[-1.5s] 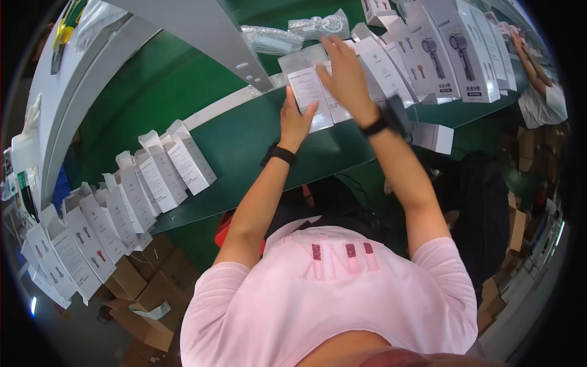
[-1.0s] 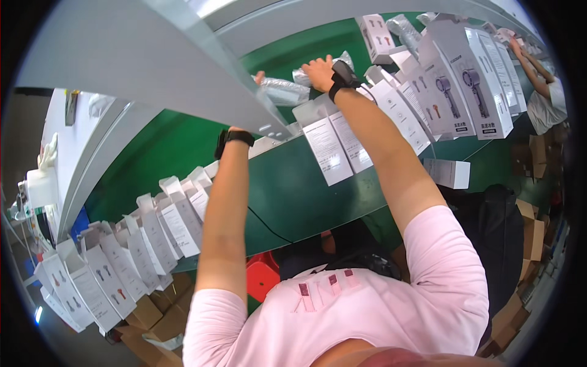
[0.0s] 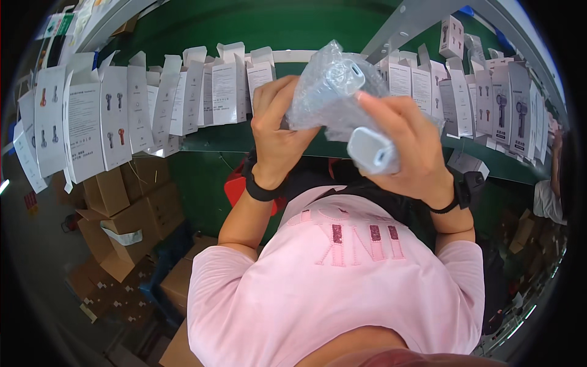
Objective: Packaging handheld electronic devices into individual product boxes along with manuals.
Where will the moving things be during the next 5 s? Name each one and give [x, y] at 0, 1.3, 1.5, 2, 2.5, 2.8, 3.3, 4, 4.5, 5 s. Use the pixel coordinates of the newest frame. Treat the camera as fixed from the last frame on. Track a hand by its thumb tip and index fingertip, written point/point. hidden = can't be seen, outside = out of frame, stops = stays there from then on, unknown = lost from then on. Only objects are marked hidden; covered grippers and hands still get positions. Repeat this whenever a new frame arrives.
bubble-wrapped light blue handheld fan: [326, 87] [340, 133] [329, 131] [292, 21] outside outside outside hidden hidden hidden
bubble-wrapped light blue handheld fan: [367, 142] [416, 127] [410, 122] [349, 120] [345, 107] [346, 105] [343, 118] [379, 169] [407, 152] [408, 120]
white product box: [451, 37] [451, 37] [451, 37] [451, 37] [451, 37] [451, 37] [383, 8] [299, 108] [305, 153] [342, 167]
small clear accessory packet: hidden hidden hidden hidden hidden hidden hidden [367, 115] [367, 115] [348, 111]
left hand: [317, 115]/[307, 81] [318, 157]/[363, 126] [313, 161]/[357, 124] [284, 13]/[291, 14] outside outside [398, 9]/[385, 2] [302, 82]/[308, 90] [315, 115]/[327, 129] [338, 126]/[357, 125]
right hand: [370, 148]/[363, 100] [442, 143]/[424, 62] [438, 141]/[414, 59] [343, 94]/[343, 84] [347, 95]/[355, 91] [344, 96]/[359, 88] [341, 98]/[344, 94] [382, 144]/[370, 136] [439, 118]/[431, 114] [480, 75]/[464, 50]

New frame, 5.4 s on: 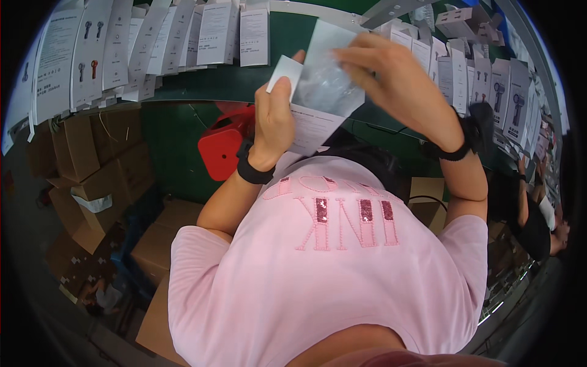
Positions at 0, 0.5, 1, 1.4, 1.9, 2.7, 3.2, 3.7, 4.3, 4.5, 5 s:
bubble-wrapped light blue handheld fan: [328, 83] [244, 82] [281, 77] [317, 75] [370, 77] hidden hidden hidden hidden hidden hidden
white product box: [312, 119] [245, 105] [332, 111] [353, 121] [360, 115] [373, 121] [422, 128] [448, 134] [468, 137] stops
bubble-wrapped light blue handheld fan: hidden hidden hidden hidden outside outside outside outside [331, 25] stops
left hand: [288, 78]/[309, 62] [208, 87]/[224, 63] [307, 46]/[341, 49] [355, 92]/[348, 50] [360, 110]/[363, 54] [376, 111]/[371, 62] outside outside [341, 28]/outside outside outside
right hand: [341, 78]/[330, 63] [325, 68]/[322, 52] [353, 65]/[338, 49] [379, 91]/[365, 84] [435, 90]/[441, 46] [387, 117]/[379, 78] [429, 138]/[451, 124] [443, 138]/[464, 145] [436, 33]/[449, 26] [412, 16]/[419, 12] [394, 10]/[405, 10]

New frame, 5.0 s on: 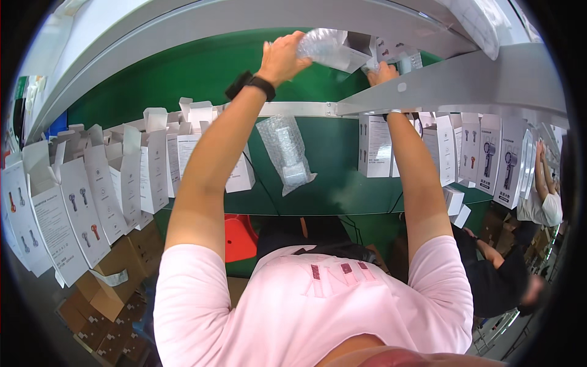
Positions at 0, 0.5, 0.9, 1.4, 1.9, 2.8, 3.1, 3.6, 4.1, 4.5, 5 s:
bubble-wrapped light blue handheld fan: [326, 48] [308, 120] [297, 124] [245, 129] [319, 69] [393, 154] [392, 136] [308, 209] [269, 192] [235, 209] [246, 238]
bubble-wrapped light blue handheld fan: [372, 62] [371, 54] [367, 57] [401, 80] [439, 112] [440, 154] [474, 178] [356, 228] [322, 187] [285, 164] [212, 177]
white product box: [355, 51] [355, 51] [355, 51] [355, 51] [307, 34] [389, 180] [404, 172] [401, 164] stops
white product box: [394, 50] [394, 50] hidden hidden hidden [439, 187] [433, 181] [437, 217] [423, 181] [429, 157] hidden
left hand: [309, 59]/[302, 39] [303, 167]/[282, 115] [295, 189]/[282, 135] [264, 147]/[259, 121] [308, 88]/[304, 67] [412, 172]/[402, 138] [403, 157]/[399, 123] [332, 186]/[347, 184] [262, 180]/[311, 181] [242, 215]/[264, 185] [237, 238]/[222, 204]
right hand: [370, 73]/[382, 69] [381, 56]/[380, 54] [382, 56]/[379, 53] [429, 70]/[421, 69] [456, 78]/[451, 77] [444, 130]/[447, 124] [451, 144]/[461, 134] [387, 196]/[373, 182] [408, 197]/[436, 189] [420, 168]/[453, 155] [226, 215]/[195, 201]

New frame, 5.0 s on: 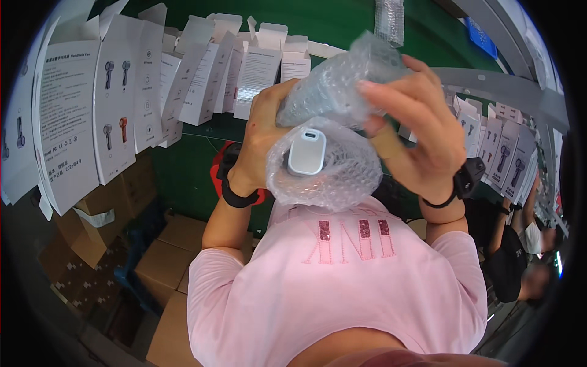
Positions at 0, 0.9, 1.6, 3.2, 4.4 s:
bubble-wrapped light blue handheld fan: [323, 165] [237, 135] [226, 134] hidden hidden
bubble-wrapped light blue handheld fan: [344, 83] [310, 126] [275, 113] hidden hidden
bubble-wrapped light blue handheld fan: [389, 20] [389, 20] [389, 20] [376, 99] [393, 131]
left hand: [323, 161]/[319, 120] [255, 191]/[302, 136] [226, 146]/[269, 119] [410, 33]/[404, 15] [387, 179]/[401, 153]
right hand: [374, 120]/[366, 92] [323, 129]/[336, 79] [329, 24]/outside [415, 133]/[426, 118] [429, 197]/[458, 126]

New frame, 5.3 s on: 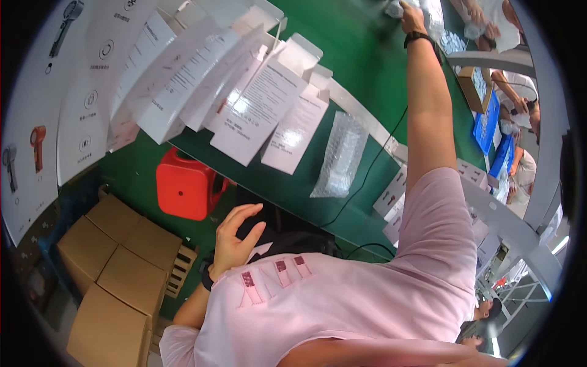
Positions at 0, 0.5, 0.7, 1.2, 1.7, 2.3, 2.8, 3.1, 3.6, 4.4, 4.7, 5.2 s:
bubble-wrapped light blue handheld fan: [339, 156] [347, 147] [365, 175] [406, 264] [362, 275] [359, 283] [403, 257] [372, 273] [367, 283] [455, 284] [440, 286] [454, 295]
white product box: [295, 130] [295, 130] [295, 130] [295, 130] [295, 130] [295, 130] [295, 130] [305, 142] [319, 174] [383, 291] [373, 305] [388, 319]
left hand: [260, 226]/[259, 208] [350, 175]/[327, 129] [348, 195]/[351, 153] [370, 283]/[397, 235] [347, 268]/[386, 307] [351, 274]/[381, 326] [306, 138]/[290, 101] [300, 136]/[279, 95] [291, 123]/[317, 142] [348, 296]/[358, 247] [389, 288]/[385, 250] [380, 297]/[397, 255]
right hand: [397, 8]/[403, 1] [353, 132]/[359, 113] [377, 174]/[381, 162] [407, 299]/[427, 298] [405, 299]/[426, 301] [376, 337]/[488, 251] [436, 237]/[437, 206] [396, 252]/[400, 227] [391, 262]/[378, 253] [491, 289]/[497, 282] [480, 262]/[479, 256] [495, 283]/[494, 275]

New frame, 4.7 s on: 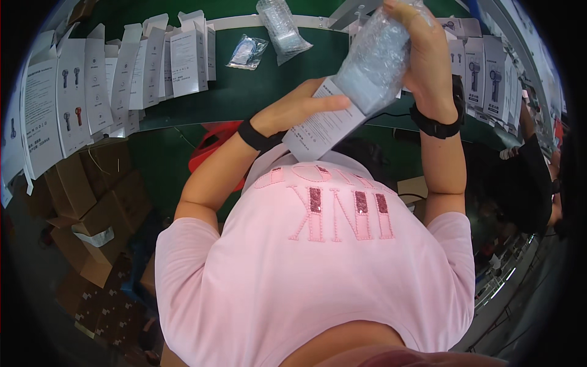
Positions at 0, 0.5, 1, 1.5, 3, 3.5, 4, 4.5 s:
bubble-wrapped light blue handheld fan: [381, 60] [416, 62] [387, 78] [356, 62] [211, 93] hidden hidden hidden
white product box: [323, 121] [354, 128] [374, 159] [289, 129] [113, 111] [238, 106] [235, 112] [218, 97]
small clear accessory packet: [247, 52] [247, 52] [247, 52] [247, 52] [255, 32] [304, 75] [300, 83] [296, 72]
left hand: [347, 106]/[345, 88] [340, 118]/[343, 78] [345, 97]/[341, 105] [292, 85]/[305, 88] [175, 112]/[198, 90] [257, 54]/[305, 63] [278, 78]/[291, 57] [291, 89]/[276, 50]
right hand: [402, 9]/[396, 6] [458, 19]/[450, 14] [399, 21]/[388, 15] [404, 25]/[393, 18] [251, 21]/[254, 21] [307, 54]/[302, 47] [292, 114]/[328, 106] [308, 86]/[307, 83]

